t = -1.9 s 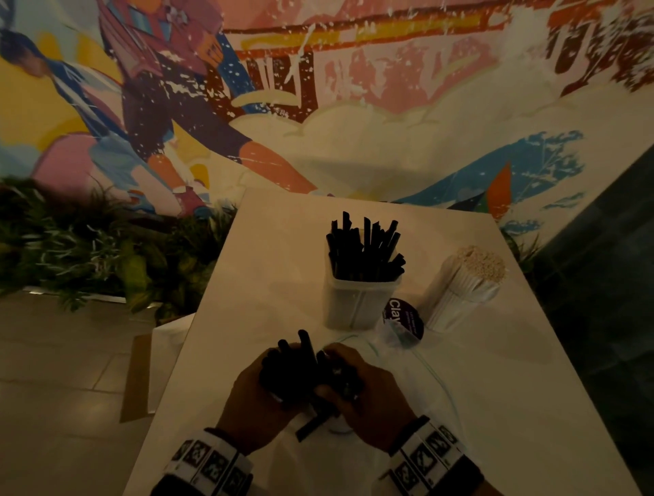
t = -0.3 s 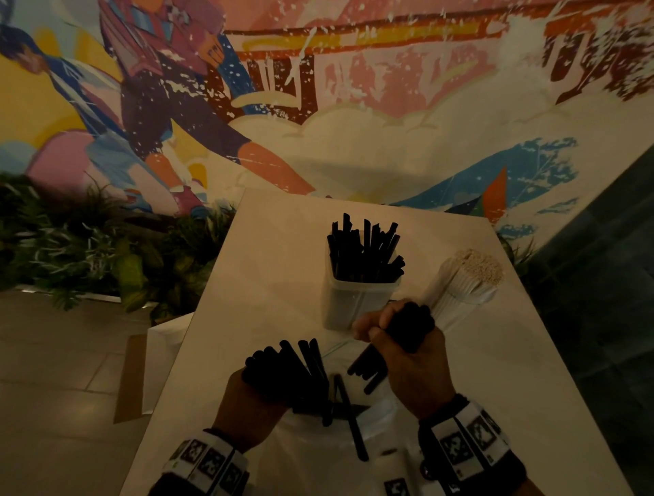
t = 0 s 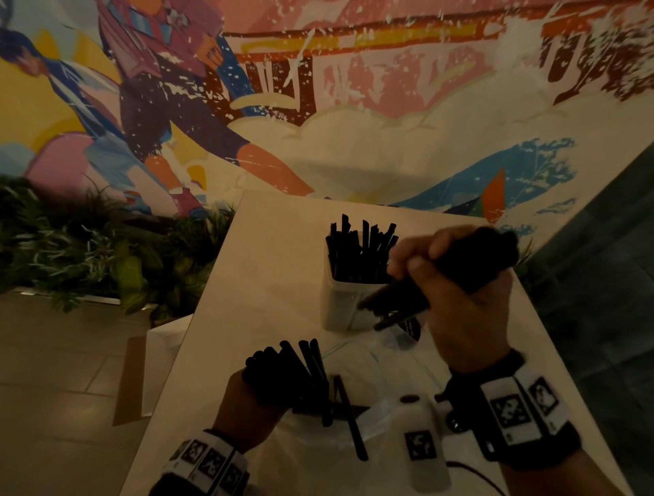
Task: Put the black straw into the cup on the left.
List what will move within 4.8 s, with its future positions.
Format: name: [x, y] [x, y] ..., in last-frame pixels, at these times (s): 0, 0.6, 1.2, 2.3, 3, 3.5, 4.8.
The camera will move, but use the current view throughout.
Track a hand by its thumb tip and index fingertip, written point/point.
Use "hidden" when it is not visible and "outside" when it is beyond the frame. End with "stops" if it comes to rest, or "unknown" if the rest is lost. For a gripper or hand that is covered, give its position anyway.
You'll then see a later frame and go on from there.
handful of black straws: [441, 276] [400, 225] [389, 240] hidden hidden hidden hidden
left hand: [301, 454]/[305, 415] [303, 433]/[293, 396] [308, 424]/[296, 389] [292, 401]/[283, 398] [311, 413]/[314, 369] [307, 404]/[305, 382] [303, 393]/[306, 380]
right hand: [414, 260]/[432, 255] [389, 208]/[393, 209] [368, 229]/[380, 230] [370, 314]/[363, 266] [311, 395]/[315, 342] [330, 373]/[327, 366] [337, 359]/[342, 354]

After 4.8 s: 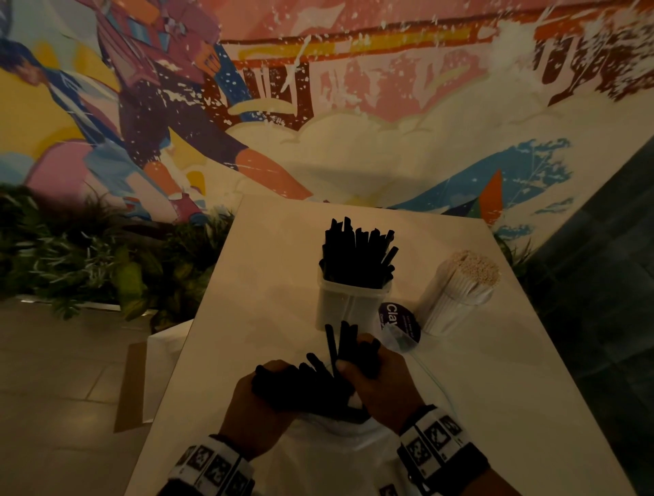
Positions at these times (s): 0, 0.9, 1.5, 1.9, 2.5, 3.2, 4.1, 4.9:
handful of black straws: [358, 356] [399, 334] [406, 214] [388, 240] hidden hidden hidden hidden
left hand: [304, 396]/[307, 383] [303, 396]/[303, 373] [300, 400]/[299, 376] [302, 399]/[300, 371] [300, 400]/[298, 375] [302, 393]/[300, 383] [310, 404]/[310, 364] [303, 389]/[307, 362]
right hand: [337, 362]/[343, 357] [387, 316]/[386, 309] [389, 198]/[387, 198] [361, 228]/[375, 239] [367, 207]/[415, 172] [357, 361]/[362, 351] [311, 390]/[309, 365] [348, 360]/[365, 361]

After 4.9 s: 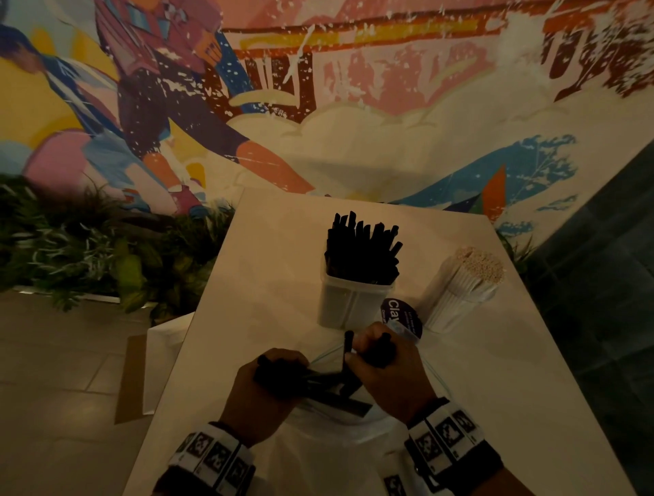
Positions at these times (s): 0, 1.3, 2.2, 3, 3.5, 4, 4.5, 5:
bundle of black straws: [292, 380] [291, 381] [290, 382] [289, 382] [290, 380] [290, 379] [302, 370] [303, 371]
handful of black straws: [372, 358] [489, 204] [413, 230] hidden hidden hidden hidden hidden
left hand: [305, 385]/[309, 358] [309, 394]/[316, 360] [304, 396]/[314, 356] [306, 394]/[311, 358] [308, 394]/[313, 356] [308, 391]/[313, 354] [314, 381]/[322, 367] [322, 382]/[329, 356]
right hand: [351, 356]/[368, 357] [449, 201]/[485, 189] [386, 232]/[396, 227] [370, 186]/[419, 144] [323, 211]/[327, 173] [357, 225]/[367, 199] [321, 385]/[317, 342] [315, 387]/[320, 360]

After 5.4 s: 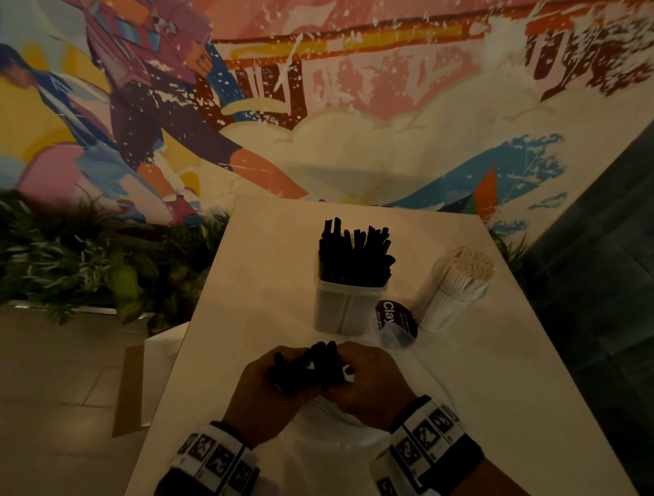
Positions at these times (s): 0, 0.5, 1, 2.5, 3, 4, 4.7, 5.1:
bundle of black straws: [292, 374] [292, 373] [291, 372] [281, 372] [277, 371] [276, 373] stops
handful of black straws: [328, 364] [337, 363] [342, 365] [460, 209] [404, 216] [397, 229] [392, 210] [395, 206]
left hand: [320, 388]/[319, 349] [316, 384]/[318, 348] [323, 391]/[314, 346] [311, 381]/[304, 369] [303, 380]/[300, 370] stops
right hand: [315, 378]/[316, 362] [319, 375]/[335, 375] [322, 372]/[324, 374] [447, 161]/[437, 195] [394, 181]/[389, 202] [375, 202]/[370, 220] [369, 180]/[368, 211] [381, 171]/[376, 205]

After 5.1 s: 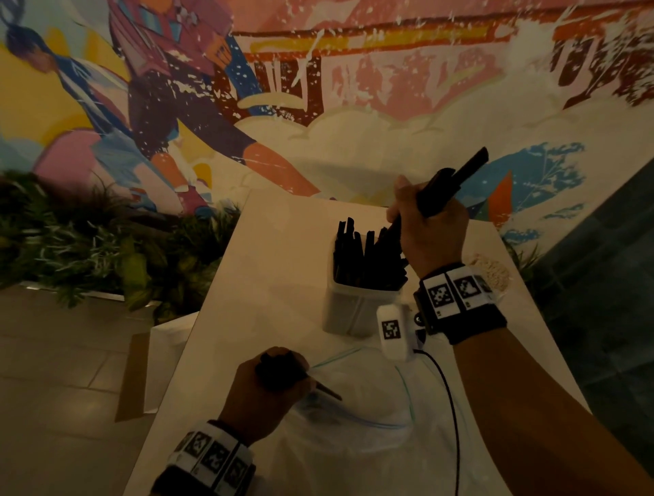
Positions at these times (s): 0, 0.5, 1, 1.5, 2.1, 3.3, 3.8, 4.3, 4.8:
bundle of black straws: [281, 373] [284, 370] [282, 371] [284, 371] [285, 371] [283, 373] [289, 369] [325, 365] [331, 366]
handful of black straws: [417, 210] [410, 214] [435, 201] [408, 228] hidden hidden hidden hidden hidden
left hand: [309, 382]/[306, 371] [310, 380]/[306, 369] [308, 380]/[305, 370] [311, 381]/[309, 371] [311, 381]/[309, 370] [309, 385]/[305, 373] [315, 381]/[312, 364] [344, 383]/[343, 373] [340, 398]/[329, 370]
right hand: [404, 174]/[397, 207] [396, 177]/[391, 206] [426, 163]/[412, 198] [389, 206]/[385, 231] [384, 200]/[384, 196] [332, 256]/[343, 226] [366, 226]/[365, 222] [307, 401]/[323, 318] [315, 377]/[318, 356]

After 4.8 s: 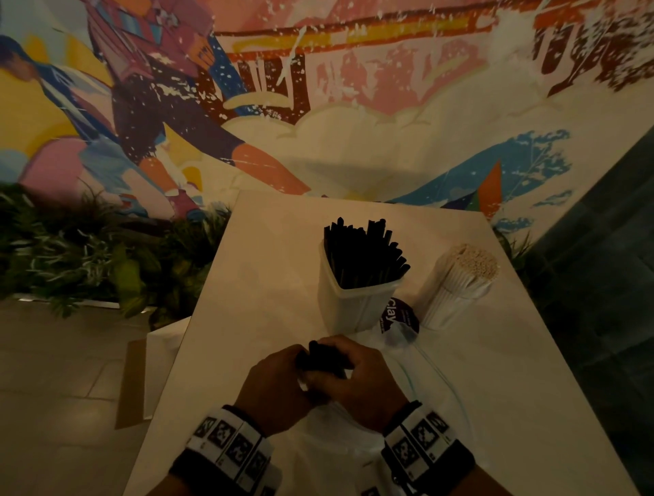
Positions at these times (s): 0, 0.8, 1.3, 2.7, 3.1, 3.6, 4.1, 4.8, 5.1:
bundle of black straws: [322, 361] [323, 364] [358, 358] [311, 394] [334, 369] [384, 365] [402, 344] [433, 333] [520, 343]
clear plastic zip bag: [339, 438] [339, 438] [339, 438] [333, 445] [328, 432] [338, 419] [349, 418] [382, 398] [434, 412]
left hand: [332, 392]/[321, 366] [333, 392]/[322, 369] [324, 399]/[320, 360] [308, 386]/[311, 349] [291, 375]/[307, 342] [296, 378]/[320, 338] [313, 363]/[311, 309] [367, 366]/[346, 272] [344, 365]/[315, 324]
right hand: [306, 373]/[308, 351] [304, 382]/[305, 353] [341, 343]/[342, 337] [290, 408]/[312, 391] [318, 385]/[308, 367] [354, 364]/[355, 356] [367, 346]/[376, 342] [398, 344]/[420, 358] [478, 325]/[494, 332]

